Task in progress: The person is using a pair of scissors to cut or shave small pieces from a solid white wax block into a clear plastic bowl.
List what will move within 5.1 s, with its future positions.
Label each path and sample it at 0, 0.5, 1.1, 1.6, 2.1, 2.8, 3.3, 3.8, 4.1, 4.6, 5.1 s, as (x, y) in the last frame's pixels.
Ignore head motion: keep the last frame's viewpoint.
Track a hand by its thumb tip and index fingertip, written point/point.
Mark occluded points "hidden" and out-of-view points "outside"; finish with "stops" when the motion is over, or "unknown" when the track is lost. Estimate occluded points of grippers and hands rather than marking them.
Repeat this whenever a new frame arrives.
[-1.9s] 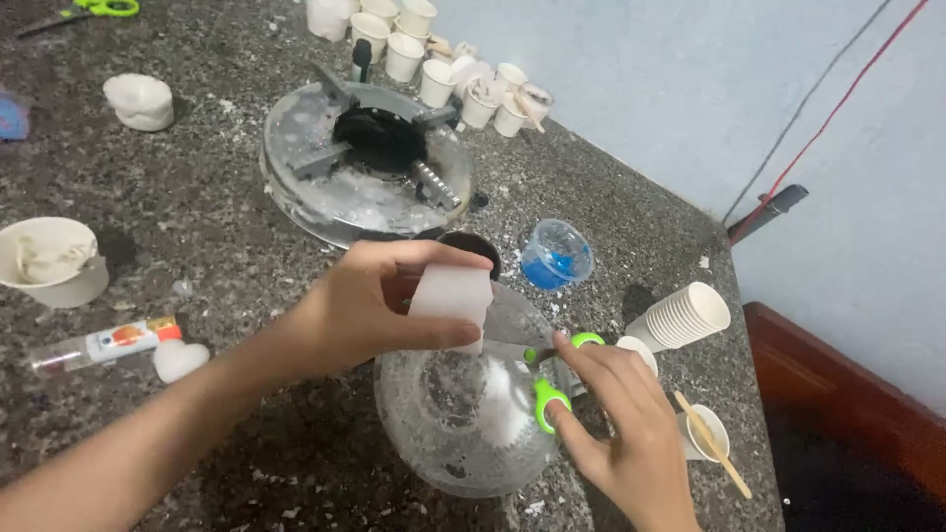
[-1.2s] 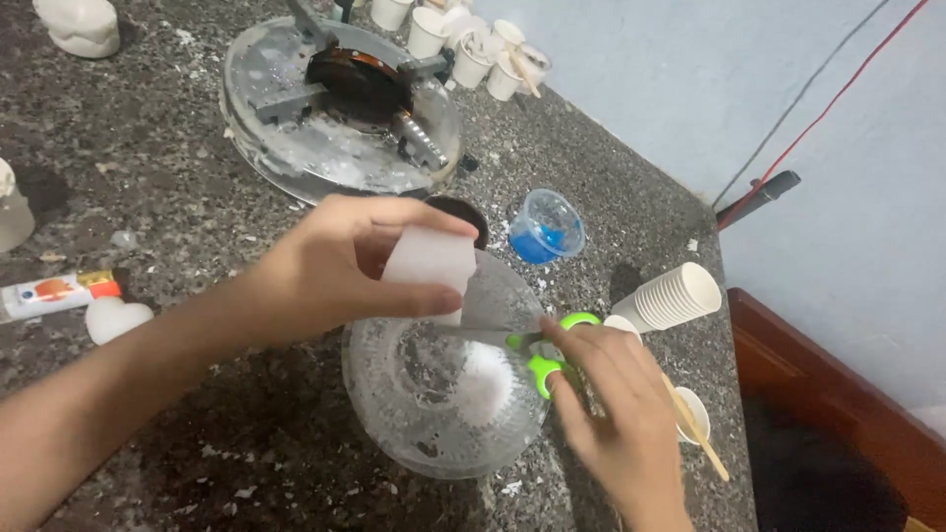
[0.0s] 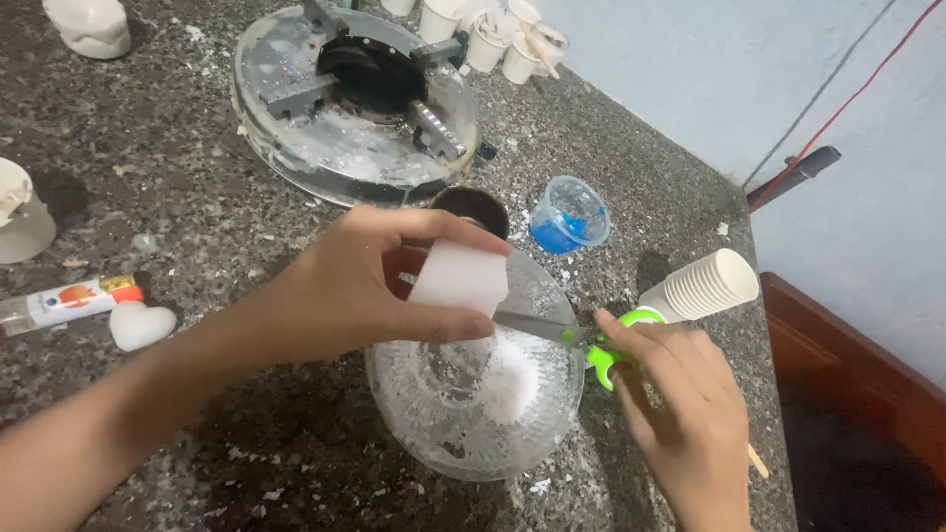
white wax block: (460, 284) (462, 285) (461, 277) (462, 282) (463, 313) (464, 317) (460, 310) (455, 303) (451, 295) stops
green-handled scissors: (572, 338) (571, 337) (686, 295) (581, 342) (573, 365) (562, 369) (569, 367) (555, 362) (558, 361) (553, 368) (546, 357)
left hand: (479, 338)/(501, 263) (482, 341)/(501, 265) (477, 334)/(501, 254) (479, 337)/(497, 259) (482, 373)/(513, 292) (476, 380)/(512, 300) (477, 368)/(509, 289) (477, 362)/(507, 288) (481, 359)/(507, 280) stops
right hand: (615, 365)/(607, 316) (616, 360)/(603, 315) (700, 345)/(716, 294) (606, 384)/(607, 323) (603, 405)/(592, 340) (587, 415)/(584, 334) (605, 395)/(595, 339) (579, 399)/(577, 331) (585, 395)/(585, 334) (580, 394)/(578, 341) (565, 395)/(572, 328)

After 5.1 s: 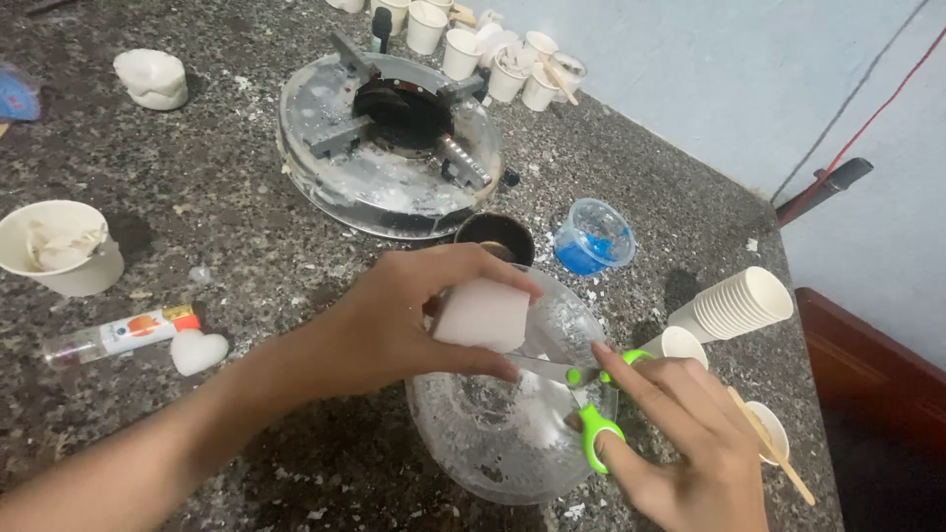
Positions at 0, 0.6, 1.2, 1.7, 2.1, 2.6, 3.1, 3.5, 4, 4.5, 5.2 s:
white wax block: (483, 316) (480, 303) (467, 282) (414, 210) (368, 165) (452, 253) (456, 253) (462, 263) (475, 290) (513, 301) (495, 357)
green-handled scissors: (575, 377) (588, 371) (726, 320) (704, 318) (695, 321) (668, 330) (623, 333) (641, 327) (624, 331) (607, 327) (531, 362)
left hand: (511, 380)/(533, 298) (515, 367)/(531, 281) (505, 336)/(515, 255) (450, 226)/(463, 157) (312, 101)/(414, 102) (450, 218)/(503, 216) (468, 253)/(507, 210) (482, 270)/(509, 214) (502, 304)/(521, 245) (537, 335)/(531, 259) (549, 377)/(548, 335)
right hand: (595, 415)/(600, 348) (613, 404)/(611, 343) (734, 371)/(744, 313) (705, 359)/(721, 311) (697, 362)/(711, 309) (674, 374)/(687, 306) (650, 385)/(645, 315) (644, 373)/(677, 321) (645, 368)/(665, 321) (625, 373)/(660, 324) (545, 433)/(556, 345)

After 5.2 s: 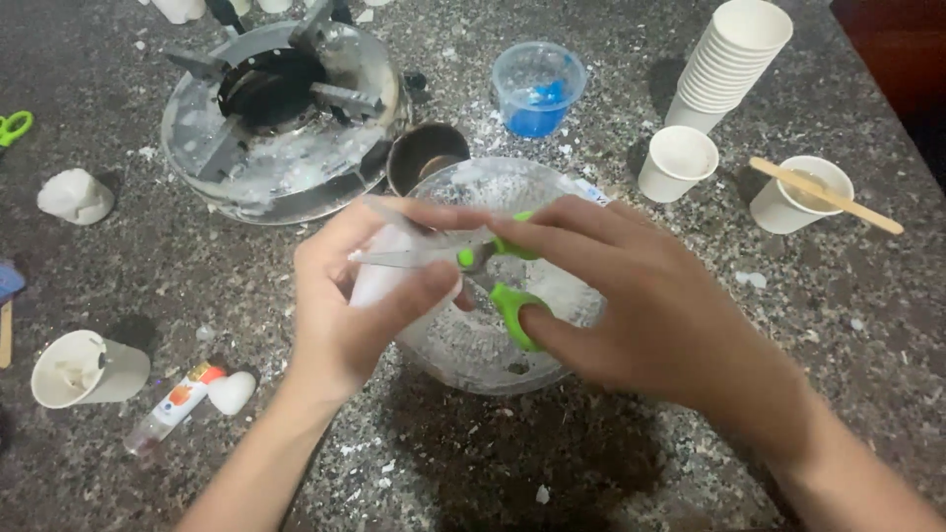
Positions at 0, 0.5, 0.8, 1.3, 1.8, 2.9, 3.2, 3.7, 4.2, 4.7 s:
white wax block: (399, 278) (365, 272) (365, 276) (347, 271) (354, 271) (388, 269) (383, 265) (401, 270) (384, 260) (331, 238)
green-handled scissors: (469, 259) (415, 219) (415, 221) (399, 215) (401, 217) (437, 218) (431, 208) (450, 224) (536, 176) outside
left hand: (456, 269)/(453, 226) (346, 197)/(393, 208) (339, 198)/(385, 211) (319, 196)/(370, 203) (330, 196)/(376, 202) (367, 207)/(406, 198) (358, 201)/(401, 201) (392, 215)/(430, 218) (380, 226)/(422, 162) (303, 176)/(351, 148)
right hand: (521, 315)/(481, 229) (592, 246)/(572, 81) (690, 258)/(698, 101) (613, 302)/(659, 155) (538, 256)/(641, 115) (494, 280)/(500, 162) (499, 267)/(496, 183) (512, 263)/(512, 216) (560, 211)/(552, 185) (757, 56)/(764, 62)

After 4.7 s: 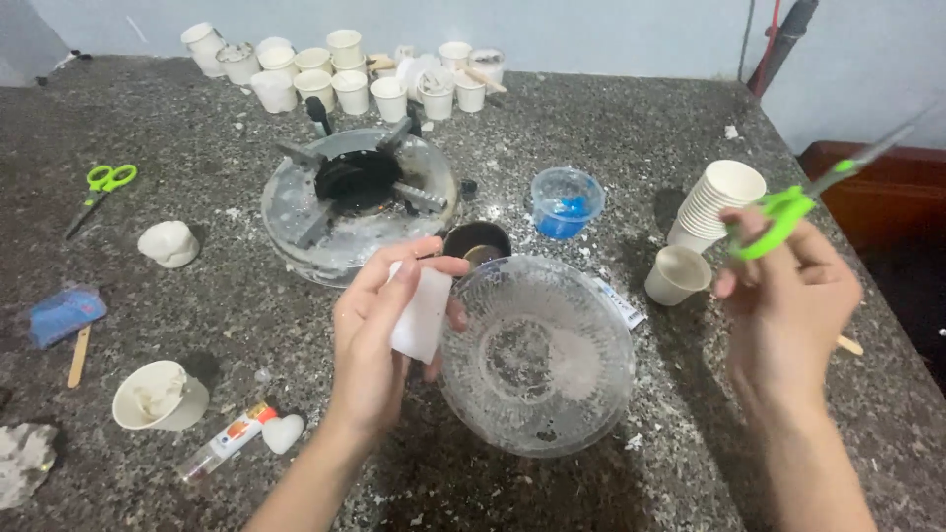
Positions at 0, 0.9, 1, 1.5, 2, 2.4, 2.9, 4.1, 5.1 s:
white wax block: (420, 310) (421, 313) (428, 318) (430, 317) (448, 291) (474, 296) (465, 286) (467, 290) (450, 280)
green-handled scissors: (840, 171) (841, 166) (832, 171) (807, 174) (694, 220) (574, 291) (578, 309) (559, 322) (553, 320)
left hand: (415, 265)/(441, 245) (423, 269)/(446, 255) (430, 280)/(457, 267) (435, 281)/(461, 266) (462, 308)/(454, 224) (500, 328)/(478, 242) (495, 315)/(455, 240) (496, 321)/(463, 253) (486, 301)/(449, 234)
right hand: (737, 217)/(741, 222) (738, 209)/(754, 217) (735, 211)/(750, 222) (715, 217)/(732, 227) (658, 254)/(672, 247) (605, 335)/(609, 299) (616, 353)/(621, 307) (597, 358)/(610, 332) (591, 349)/(609, 336)

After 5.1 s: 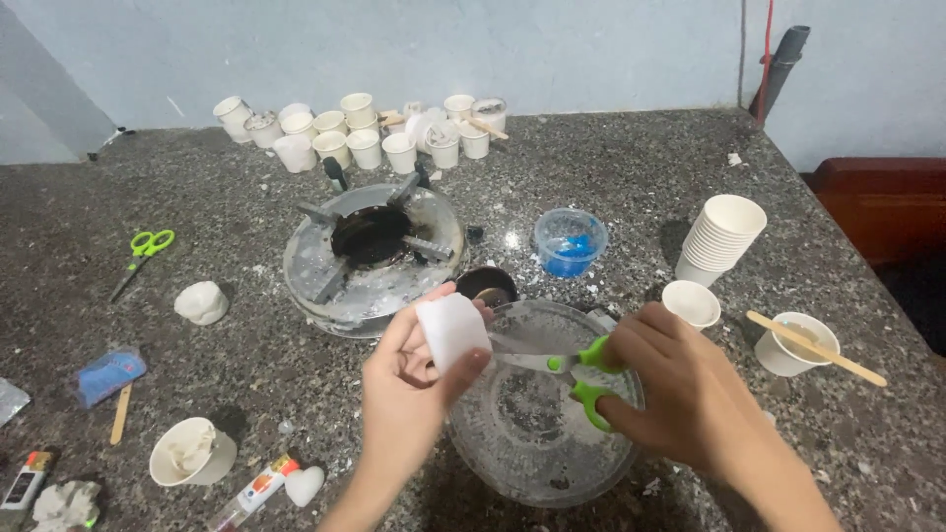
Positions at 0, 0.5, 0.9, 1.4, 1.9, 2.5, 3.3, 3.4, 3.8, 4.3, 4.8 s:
white wax block: (454, 332) (452, 331) (461, 340) (442, 333) (447, 332) (456, 334) (334, 293) (379, 306) (454, 339) (457, 338) (481, 348)
green-handled scissors: (559, 364) (574, 356) (570, 355) (558, 365) (565, 367) (584, 348) (577, 344) (574, 350) (568, 360) (576, 365) (579, 367)
left hand: (487, 353)/(453, 287) (486, 353)/(450, 287) (500, 367)/(471, 298) (483, 352)/(448, 290) (483, 349)/(454, 289) (488, 353)/(464, 291) (318, 285)/(343, 256) (379, 299)/(385, 261) (475, 346)/(457, 294) (482, 355)/(470, 291) (505, 375)/(494, 317)
right hand: (599, 392)/(615, 379) (608, 396)/(621, 372) (619, 379)/(627, 371) (598, 390)/(610, 375) (604, 401)/(608, 367) (635, 375)/(628, 346) (622, 375)/(619, 339) (619, 380)/(614, 348) (614, 371)/(621, 368) (625, 383)/(623, 354) (618, 395)/(619, 366)

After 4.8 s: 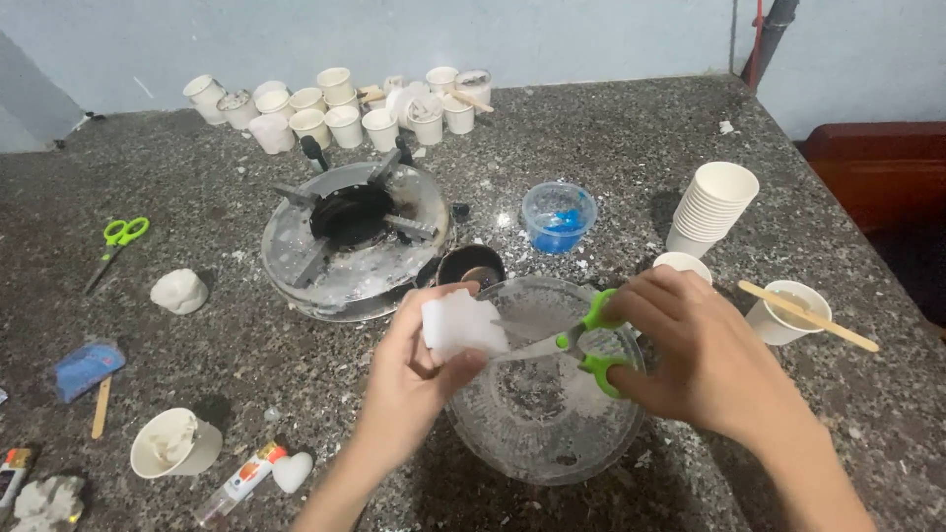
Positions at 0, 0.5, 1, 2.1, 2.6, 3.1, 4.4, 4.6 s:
white wax block: (463, 325) (501, 362) (462, 356) (457, 332) (439, 332) (440, 336) (403, 325) (422, 330)
green-handled scissors: (565, 341) (590, 302) (544, 349) (555, 345) (541, 364) (545, 367) (546, 343) (538, 354)
clear plastic bowl: (544, 380) (551, 380) (486, 394) stops
left hand: (488, 352)/(476, 293) (523, 401)/(511, 330) (485, 381)/(456, 323) (441, 328)/(449, 263) (481, 366)/(446, 262) (506, 385)/(447, 274) (486, 379)/(394, 260) (504, 388)/(411, 266)
right hand: (604, 368)/(605, 339) (641, 336)/(643, 319) (579, 390)/(578, 377) (588, 378)/(596, 336) (588, 388)/(597, 357) (587, 392)/(601, 356) (591, 368)/(594, 326) (580, 391)/(584, 336)

